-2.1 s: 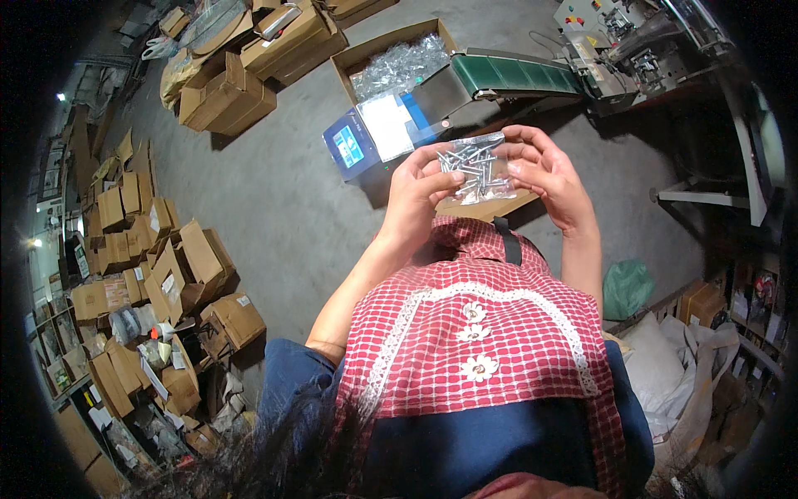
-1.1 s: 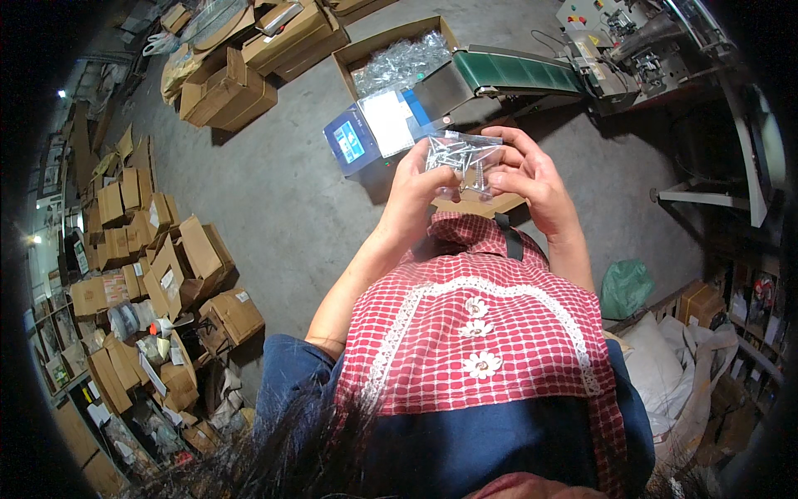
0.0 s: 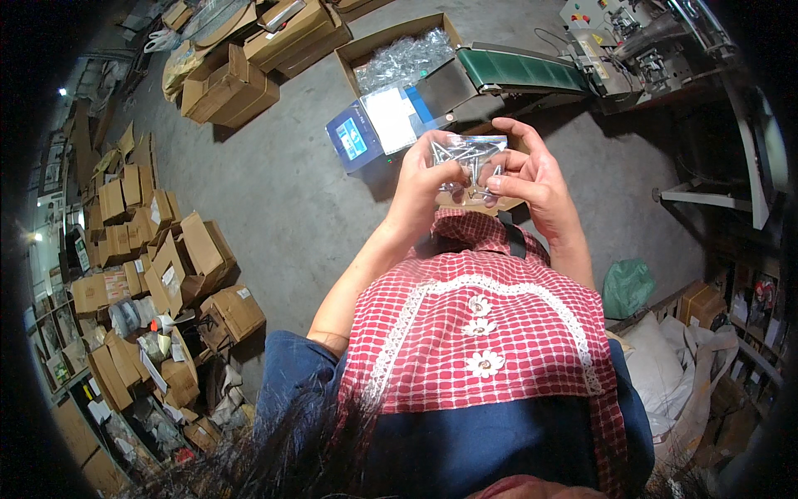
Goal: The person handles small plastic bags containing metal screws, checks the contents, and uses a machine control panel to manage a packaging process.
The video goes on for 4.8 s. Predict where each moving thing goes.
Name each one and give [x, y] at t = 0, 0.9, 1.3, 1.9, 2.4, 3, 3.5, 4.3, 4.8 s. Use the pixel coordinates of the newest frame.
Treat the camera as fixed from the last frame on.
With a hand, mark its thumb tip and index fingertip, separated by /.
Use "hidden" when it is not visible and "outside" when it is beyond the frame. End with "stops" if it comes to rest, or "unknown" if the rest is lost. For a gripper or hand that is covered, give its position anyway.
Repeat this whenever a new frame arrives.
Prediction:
small clear plastic bag of screws: [469, 166] [471, 168] [473, 168] [479, 168] [489, 164] [478, 153] [469, 151] [469, 157] [493, 137]
left hand: [462, 168]/[459, 146] [469, 171]/[465, 148] [471, 162]/[463, 142] [477, 160]/[469, 138] [484, 160]/[472, 136] [469, 158]/[459, 130] [465, 155]/[456, 131] [475, 158]/[459, 128] [456, 147]/[457, 123]
right hand: [494, 182]/[495, 126] [502, 176]/[502, 118] [508, 153]/[507, 122] [508, 158]/[511, 122] [514, 142]/[526, 111] [501, 166]/[502, 126] [508, 156]/[504, 118] [494, 172]/[493, 127] [517, 152]/[525, 116]

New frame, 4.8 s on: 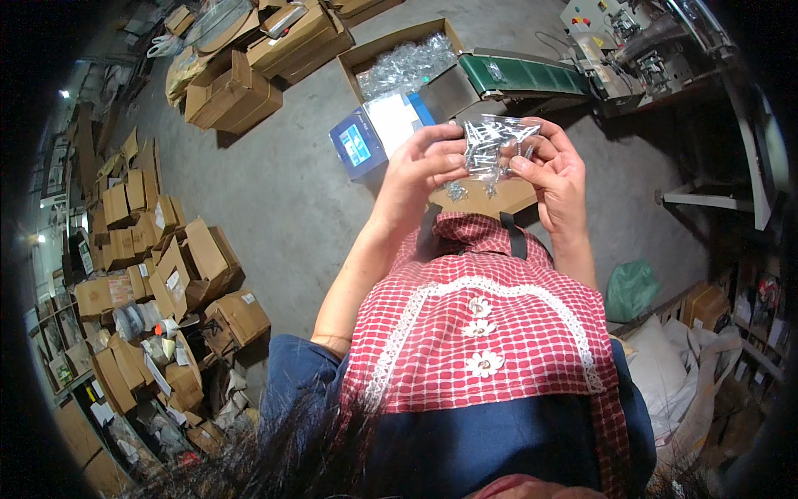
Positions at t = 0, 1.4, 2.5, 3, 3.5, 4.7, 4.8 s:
small clear plastic bag of screws: [494, 145] [485, 155] [480, 156] [498, 149] [502, 155] [470, 169] [468, 170]
left hand: [457, 155]/[458, 131] [461, 160]/[464, 140] [460, 166]/[468, 147] [443, 165]/[450, 140] [461, 192]/[468, 171] [453, 177]/[457, 155] [452, 179]/[454, 156]
right hand: [517, 159]/[525, 123] [507, 156]/[499, 145] [498, 174]/[486, 134] [520, 153]/[521, 123] [516, 162]/[515, 129] [504, 163]/[498, 137] [505, 167]/[498, 137]

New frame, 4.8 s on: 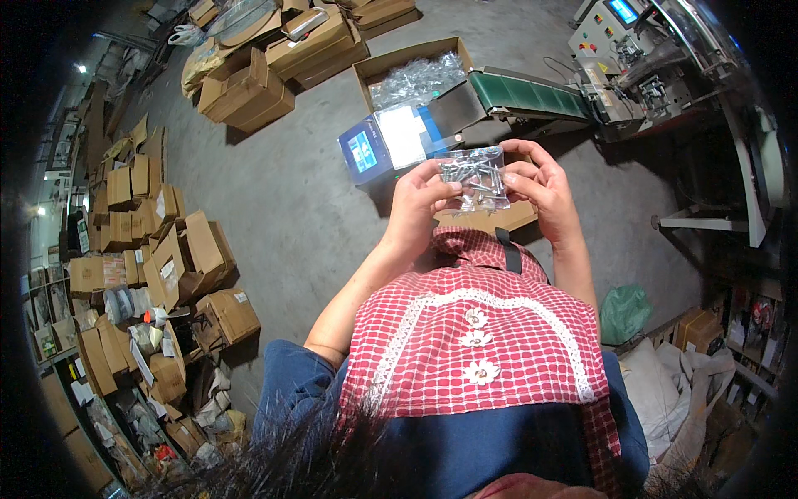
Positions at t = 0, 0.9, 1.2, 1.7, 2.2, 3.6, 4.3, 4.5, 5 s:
small clear plastic bag of screws: [474, 178] [463, 187] [458, 182] [458, 167] [457, 167] [471, 155] [481, 168] [475, 173] [471, 197]
left hand: [458, 186]/[461, 164] [457, 204]/[455, 167] [453, 203]/[450, 167] [446, 182]/[438, 157] [453, 184]/[446, 159] [462, 187]/[451, 143] [459, 183]/[456, 150] [455, 176]/[454, 153] [463, 185]/[457, 161]
right hand: [509, 177]/[504, 148] [486, 195]/[475, 160] [483, 187]/[479, 154] [479, 184]/[480, 149] [480, 185]/[479, 151] [479, 177]/[492, 140] [504, 172]/[512, 133] [499, 174]/[509, 137] [494, 180]/[495, 149]

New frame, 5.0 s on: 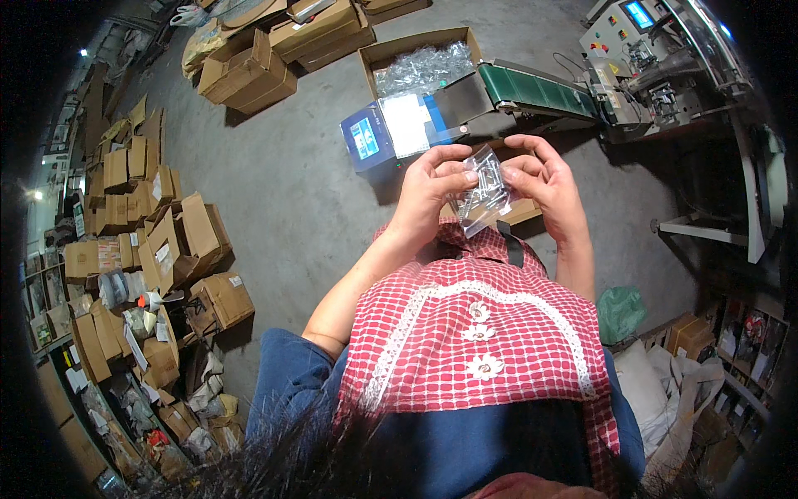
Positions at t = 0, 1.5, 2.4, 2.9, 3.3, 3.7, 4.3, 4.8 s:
small clear plastic bag of screws: [481, 190] [480, 175] [471, 177] [466, 179] [468, 181] [469, 181] [479, 183] [485, 171]
right hand: [507, 174]/[508, 143] [506, 180]/[503, 143] [492, 189]/[496, 151] [503, 191]/[501, 142] [496, 190]/[496, 146] [500, 187]/[500, 145] [496, 188]/[503, 146] [503, 178]/[517, 140]

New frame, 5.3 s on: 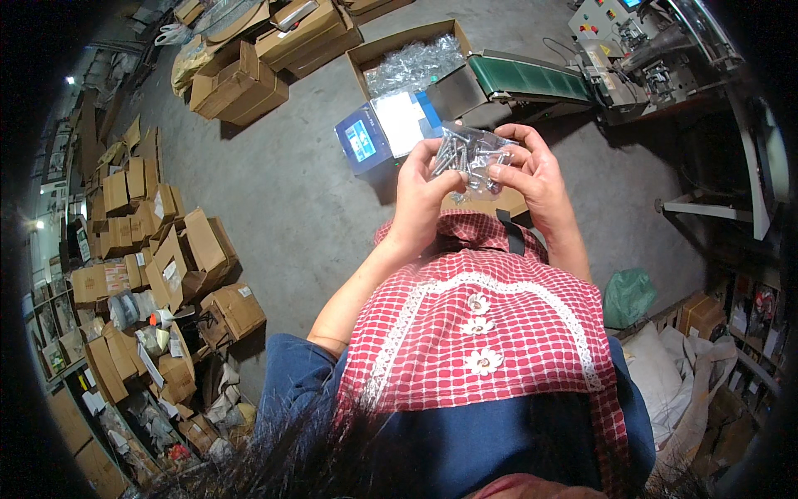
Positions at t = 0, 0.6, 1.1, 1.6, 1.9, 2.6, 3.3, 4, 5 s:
small clear plastic bag of screws: [473, 158] [468, 136] [481, 138] [490, 142] [494, 147] [480, 156] [482, 161] stops
left hand: [460, 172]/[453, 145] [455, 158]/[445, 127] [459, 158]/[451, 128] [471, 163]/[455, 127] [474, 167]/[459, 128] [486, 181]/[463, 128] [467, 168]/[453, 133] [469, 171]/[455, 134] [474, 171]/[466, 134]
right hand: [492, 170]/[498, 132] [496, 156]/[493, 137] [504, 149]/[493, 141] [510, 152]/[511, 147] [501, 149]/[493, 136] [492, 158]/[499, 136] [496, 163]/[505, 136] [503, 162]/[514, 129] [500, 171]/[511, 131]

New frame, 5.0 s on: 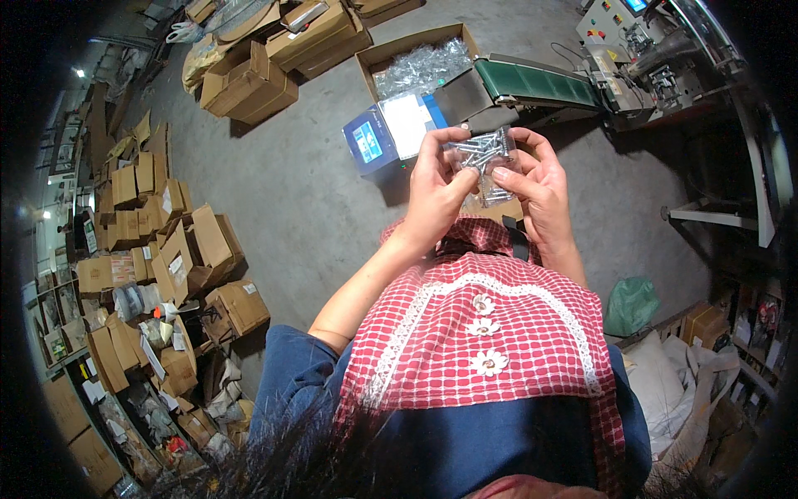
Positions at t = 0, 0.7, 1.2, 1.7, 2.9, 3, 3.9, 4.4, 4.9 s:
left hand: [474, 172]/[467, 136] [473, 168]/[458, 135] [482, 169]/[467, 129] [484, 166]/[467, 138] [477, 161]/[473, 140] [477, 161]/[473, 140] [477, 156]/[471, 138] [470, 157]/[472, 145] [471, 159]/[473, 149]

